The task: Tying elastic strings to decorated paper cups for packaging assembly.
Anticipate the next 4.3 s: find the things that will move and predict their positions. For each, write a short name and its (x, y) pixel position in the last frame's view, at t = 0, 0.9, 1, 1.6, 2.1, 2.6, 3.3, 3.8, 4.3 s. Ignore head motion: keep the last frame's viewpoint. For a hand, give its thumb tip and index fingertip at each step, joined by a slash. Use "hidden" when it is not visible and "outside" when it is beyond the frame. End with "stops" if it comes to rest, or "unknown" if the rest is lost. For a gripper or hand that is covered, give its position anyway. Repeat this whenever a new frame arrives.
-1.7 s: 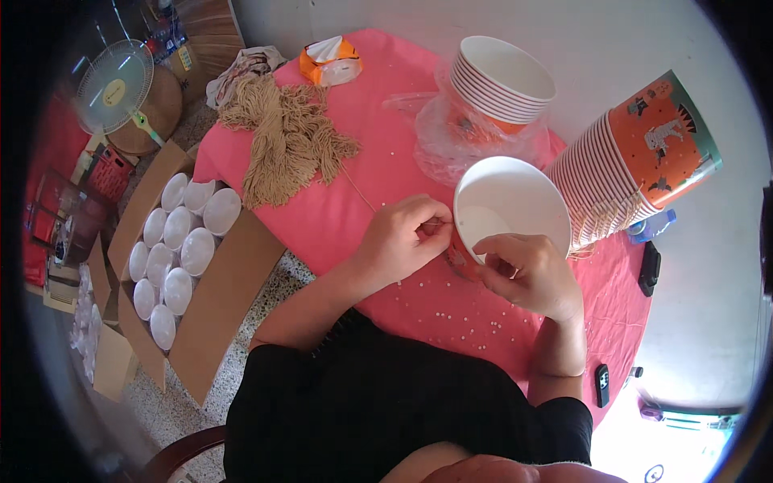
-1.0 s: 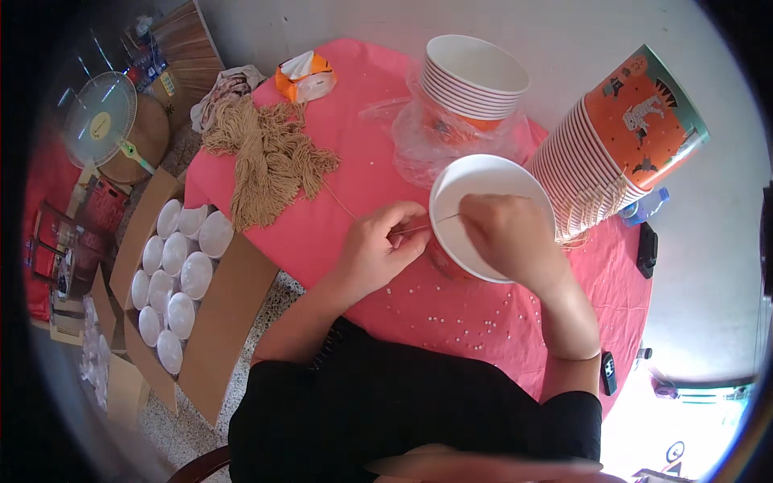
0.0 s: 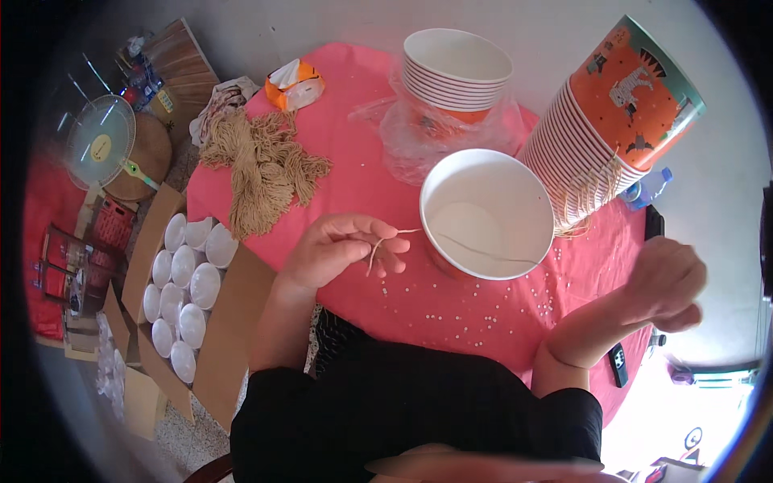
tan string: (465, 246) (453, 220) (458, 219) (460, 217) (441, 213) (443, 215) (441, 226) (436, 228) (432, 234)
left hand: (369, 248)/(389, 237) (430, 217)/(433, 209) (439, 228)/(444, 217) (446, 236)/(448, 228) (430, 222)/(436, 220) (433, 224)/(437, 221) (434, 230)/(437, 225) (435, 236)/(436, 225) (433, 241)/(432, 233)
right hand: (690, 308)/(660, 298) (488, 235)/(484, 229) (483, 231)/(480, 224) (475, 210)/(467, 196) (462, 221)/(459, 206) (462, 225)/(461, 213) (455, 237)/(453, 221) (452, 236)/(454, 227) (454, 234)/(453, 230)

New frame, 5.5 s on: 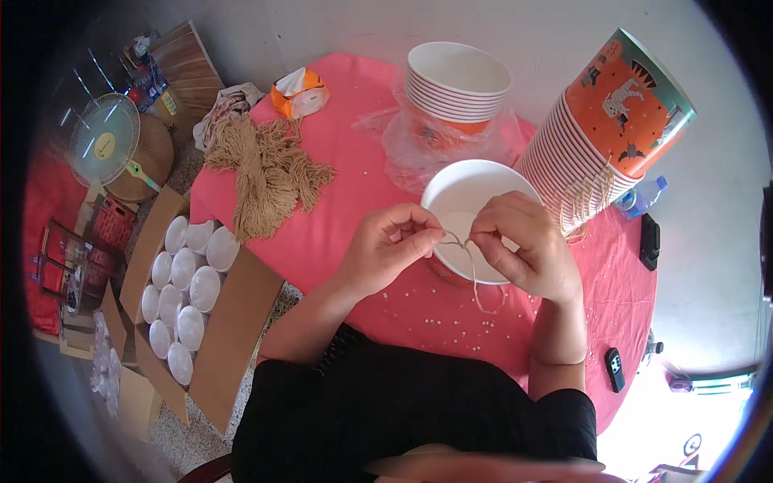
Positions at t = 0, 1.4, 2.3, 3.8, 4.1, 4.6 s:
tan string: (471, 263) (464, 277) (453, 273) (465, 250) (476, 262) (475, 270)
left hand: (438, 236)/(443, 233) (439, 242)/(441, 233) (428, 230)/(435, 221) (432, 227)/(433, 213) (453, 228)/(456, 216) (438, 225)/(438, 221)
right hand: (481, 242)/(482, 235) (455, 242)/(461, 242) (450, 236)/(457, 227) (478, 225)/(485, 219) (473, 228)/(483, 221) (472, 234)/(480, 223)

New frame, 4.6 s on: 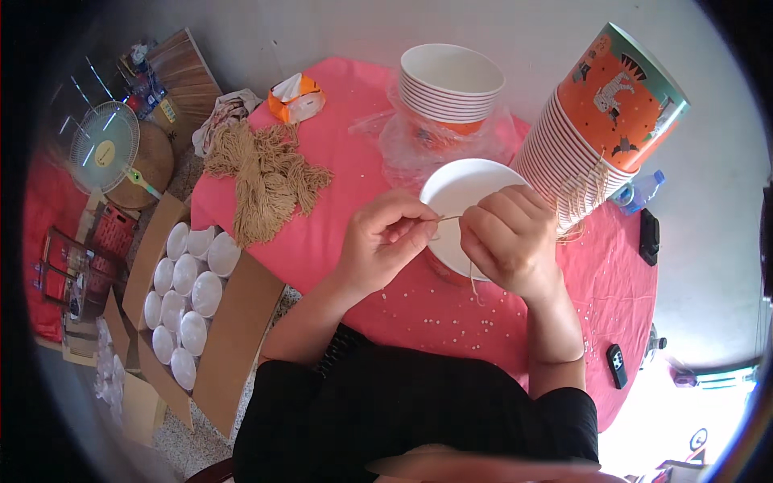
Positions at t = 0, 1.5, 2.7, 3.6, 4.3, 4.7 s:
orange paper bucket with white inside: (478, 221) (478, 221) (452, 213) (450, 211) (446, 212) (461, 190)
tan string: (470, 268) (515, 208) (483, 206) (494, 193) (489, 195) (501, 189)
left hand: (433, 225)/(433, 221) (428, 256)/(432, 242) (437, 240)/(449, 242) (427, 235)/(428, 231) (408, 266)/(411, 249) (406, 259)/(417, 248)
right hand: (466, 233)/(474, 221) (553, 200)/(564, 200) (561, 178)/(561, 168) (444, 244)/(434, 216) (449, 246)/(447, 240) (453, 260)/(457, 250)

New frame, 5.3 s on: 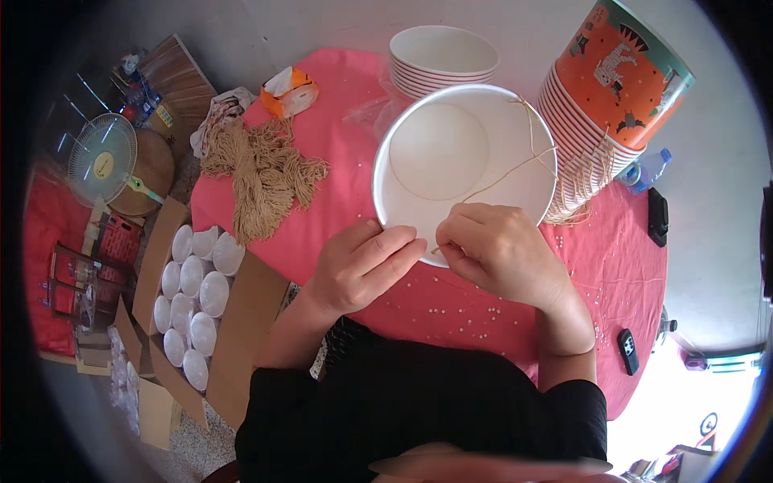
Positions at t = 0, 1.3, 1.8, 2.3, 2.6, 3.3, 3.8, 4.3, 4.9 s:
orange paper bucket with white inside: (464, 174) (459, 180) (450, 183) stops
tan string: (505, 175) (501, 180) (440, 215) (473, 167) (440, 214) (429, 207) (449, 209) (432, 219) (432, 222)
left hand: (403, 255)/(417, 242) (422, 235)/(417, 224) (373, 203)/(373, 188) (419, 227)/(421, 208) (417, 213)/(418, 208) (414, 209)/(418, 208) (414, 225)/(418, 218) (417, 227)/(425, 220) (423, 228)/(419, 227)
right hand: (453, 248)/(457, 242) (438, 237)/(432, 223) (459, 213)/(450, 198) (441, 223)/(436, 214) (455, 220)/(447, 204) (441, 221)/(439, 208) (473, 205)/(480, 199) (441, 216)/(446, 213) (436, 222)/(440, 223)

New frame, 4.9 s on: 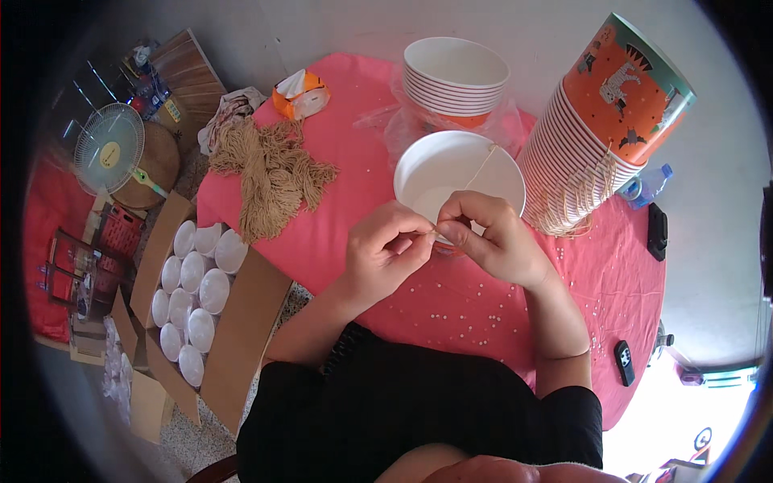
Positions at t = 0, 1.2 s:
left hand: (430, 233)/(427, 232) (415, 226)/(419, 223)

